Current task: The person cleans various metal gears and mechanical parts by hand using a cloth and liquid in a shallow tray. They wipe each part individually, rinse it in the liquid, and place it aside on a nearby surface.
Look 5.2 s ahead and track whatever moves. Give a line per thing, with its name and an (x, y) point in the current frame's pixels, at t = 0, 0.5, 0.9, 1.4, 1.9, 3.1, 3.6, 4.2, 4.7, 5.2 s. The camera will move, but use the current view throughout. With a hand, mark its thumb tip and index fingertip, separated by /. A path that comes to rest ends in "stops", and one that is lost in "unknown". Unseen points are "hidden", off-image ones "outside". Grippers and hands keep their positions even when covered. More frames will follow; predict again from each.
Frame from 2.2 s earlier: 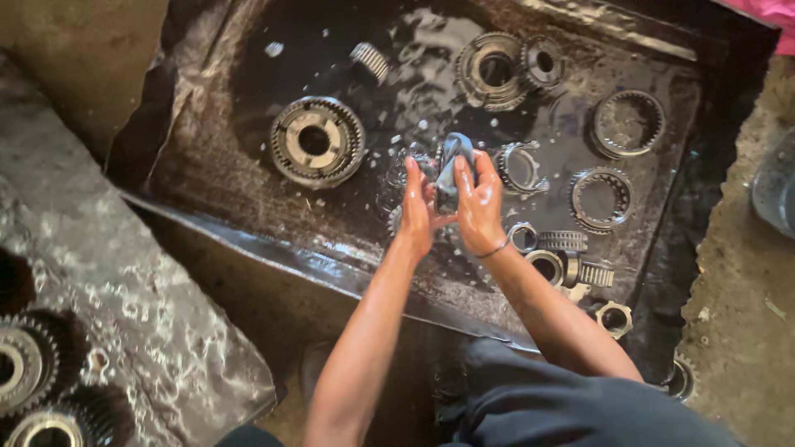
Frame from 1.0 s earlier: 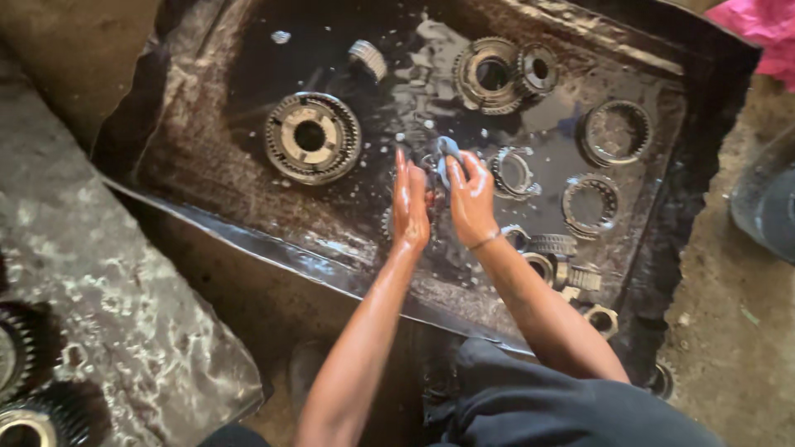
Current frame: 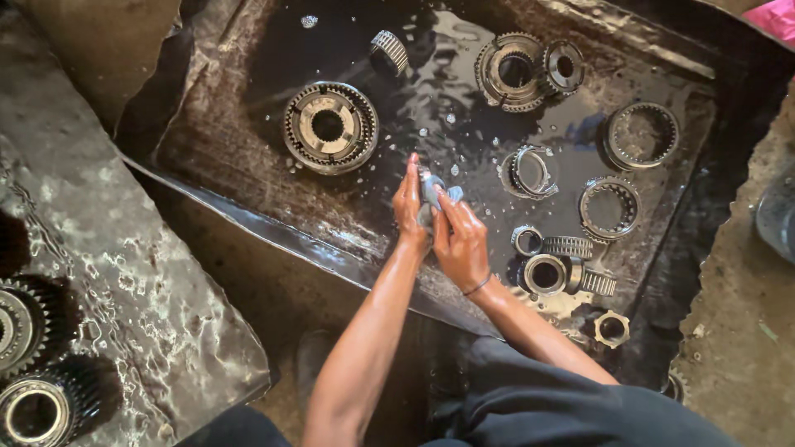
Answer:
blue cloth: (435, 192) (459, 149) (441, 167) (461, 127) (446, 141) (430, 179) (421, 188) (489, 186) (506, 196) (506, 196)
flat toothed steel ring: (424, 196) (445, 180) (435, 192) (405, 187) (397, 185) (404, 193) (395, 183) (396, 184) (428, 199) (428, 213)
left hand: (411, 167)/(419, 154) (412, 169)/(418, 158) (424, 181)/(441, 173) (355, 176)/(412, 165) (346, 171)/(402, 161) (371, 162)/(420, 160) (355, 157)/(395, 145) (375, 159)/(391, 148) (410, 172)/(405, 168) (409, 206)/(404, 188)
right hand: (439, 209)/(436, 191) (458, 157)/(455, 149) (449, 180)/(446, 162) (455, 151)/(466, 123) (450, 147)/(462, 111) (443, 202)/(428, 178) (429, 202)/(422, 179) (482, 198)/(487, 180) (450, 216)/(444, 205) (454, 216)/(448, 221)

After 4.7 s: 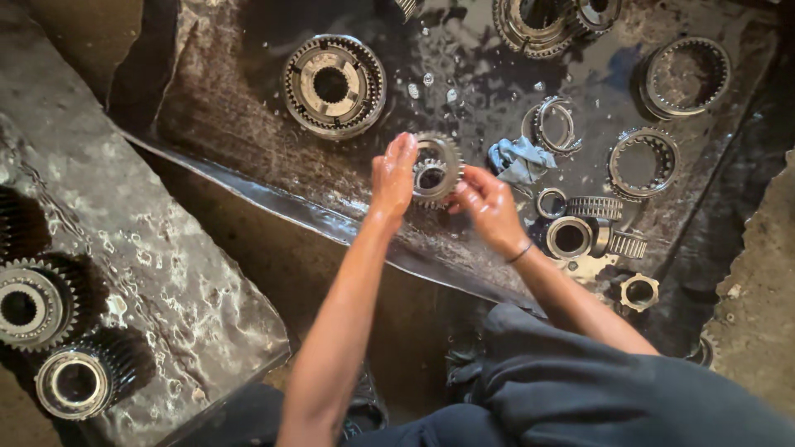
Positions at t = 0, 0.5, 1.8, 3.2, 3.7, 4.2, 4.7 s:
blue cloth: (520, 160) (520, 160) (520, 160) (468, 151) (473, 147) (481, 127) (466, 136)
thin dark synchronizer ring: (555, 124) (555, 124) (555, 124) (446, 161) (459, 153) (479, 145) (480, 142)
left hand: (413, 137)/(409, 131) (414, 173)/(409, 153) (413, 170)/(404, 154) (438, 149)/(442, 141) (454, 161)/(449, 146) (454, 136)/(456, 154) (465, 138)/(457, 158)
right hand: (456, 185)/(451, 172) (463, 182)/(458, 188) (459, 182)/(463, 182) (471, 177)/(476, 141) (461, 157)/(462, 160) (482, 146)/(491, 129) (463, 144)/(478, 139)

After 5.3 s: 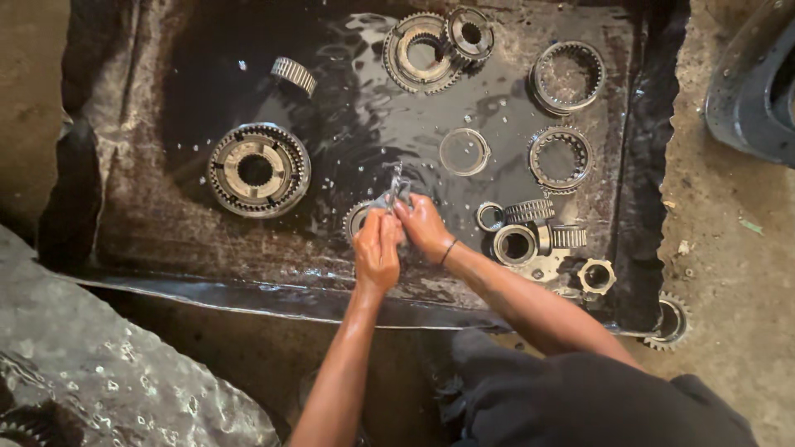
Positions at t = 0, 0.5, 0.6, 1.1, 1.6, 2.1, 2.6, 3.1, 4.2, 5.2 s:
blue cloth: (397, 192) (397, 185) (393, 191) (392, 192) (375, 181) (379, 160) (306, 206) (399, 168) (435, 189) (455, 184)
flat toothed steel ring: (361, 223) (361, 223) (361, 223) (361, 223) (361, 223) (361, 223) (361, 223) (361, 223) (361, 223) (383, 242)
small helical gear: (361, 226) (361, 226) (361, 226) (361, 226) (361, 226) (361, 226) (361, 226) (361, 226) (361, 226) (376, 258)
thin dark synchronizer ring: (394, 194) (389, 194) (385, 199) (360, 192) (321, 216) (323, 202) (330, 190) (366, 194) (377, 232) hidden
left hand: (388, 216)/(396, 221) (384, 198)/(395, 210) (382, 199)/(393, 211) (336, 196)/(351, 216) (288, 211)/(314, 229) (307, 193)/(336, 205) (357, 199)/(354, 183) (341, 200)/(358, 195) (378, 257)/(372, 239) (385, 242)/(356, 230)
right hand: (391, 203)/(389, 207) (393, 194)/(401, 187) (389, 202)/(397, 197) (394, 206)/(394, 204) (392, 186)/(378, 162) (378, 156)/(375, 158) (323, 204)/(340, 179) (395, 165)/(411, 158) (433, 201)/(444, 171) (397, 235)/(410, 227)

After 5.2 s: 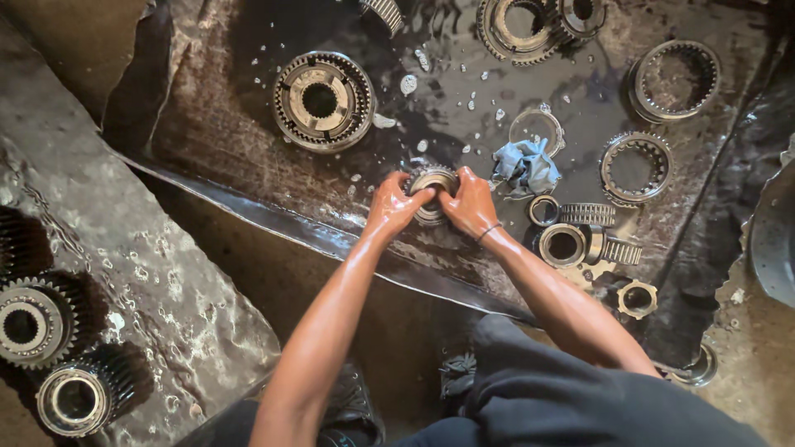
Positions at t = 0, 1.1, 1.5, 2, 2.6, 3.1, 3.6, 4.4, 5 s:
flat toothed steel ring: (432, 191) (473, 203) (476, 202) (478, 202) (481, 205) (456, 186) (469, 194) (464, 194) (455, 183)
small helical gear: (431, 199) (468, 187) (471, 187) (472, 188) (474, 190) (442, 186) (455, 194) (454, 189) (444, 182)
left hand: (431, 194)/(403, 175) (454, 216)/(457, 168) (460, 211)/(453, 171) (469, 211)/(456, 171) (459, 220)/(453, 175) (466, 203)/(441, 184) (485, 217)/(448, 184) (432, 178)/(445, 183) (426, 177)/(433, 181)
right hand: (444, 191)/(458, 187) (469, 187)/(489, 156) (481, 184)/(503, 146) (484, 183)/(511, 144) (485, 187)/(508, 147) (467, 187)/(474, 130) (461, 234)/(477, 161) (464, 223)/(457, 193) (441, 227)/(464, 148)

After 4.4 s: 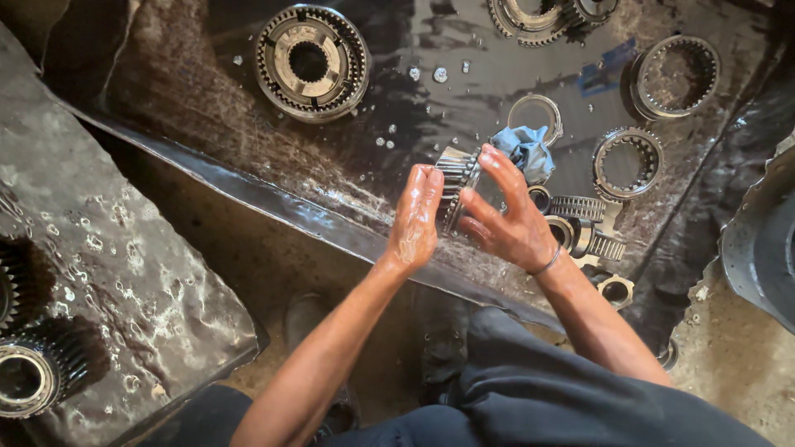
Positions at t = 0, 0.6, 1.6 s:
flat toothed steel ring: (465, 192) (454, 179) (446, 189)
small helical gear: (455, 186) (443, 177) (441, 176)
left hand: (435, 174)/(447, 179) (427, 172)/(432, 176) (463, 205)/(431, 163)
right hand: (462, 223)/(462, 193) (438, 226)/(470, 143) (484, 169)/(443, 176)

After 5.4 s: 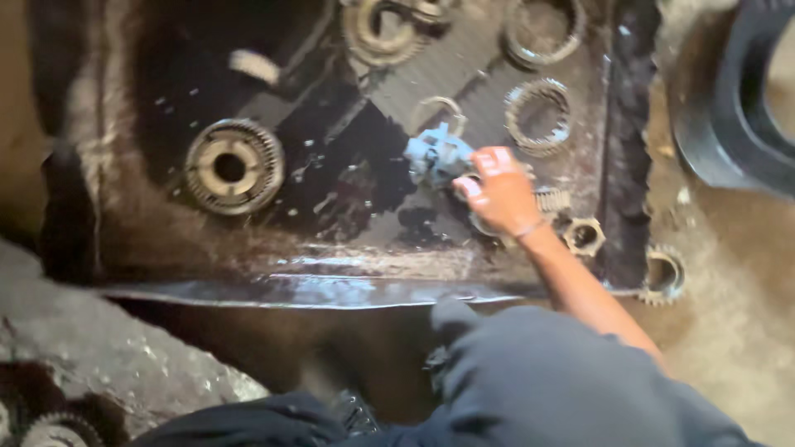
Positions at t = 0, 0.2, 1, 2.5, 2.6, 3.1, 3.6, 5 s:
blue cloth: (437, 155) (469, 142) (429, 162) (428, 167) (430, 165) (435, 165) (430, 161) (420, 167)
large internally toothed sleeve ring: (234, 166) (234, 166) (292, 146) (377, 98) (377, 98) (377, 98) (377, 98) hidden
large steel gear with wide bore: (384, 27) (384, 27) (384, 27) outside outside (455, 10) (430, 24) (344, 157)
right hand: (457, 181)/(469, 153) (457, 187)/(467, 146) (442, 209)/(435, 172) (432, 199)/(440, 166) (435, 198)/(442, 165) (437, 194)/(444, 162) (433, 195)/(439, 161) (428, 193)/(419, 165)

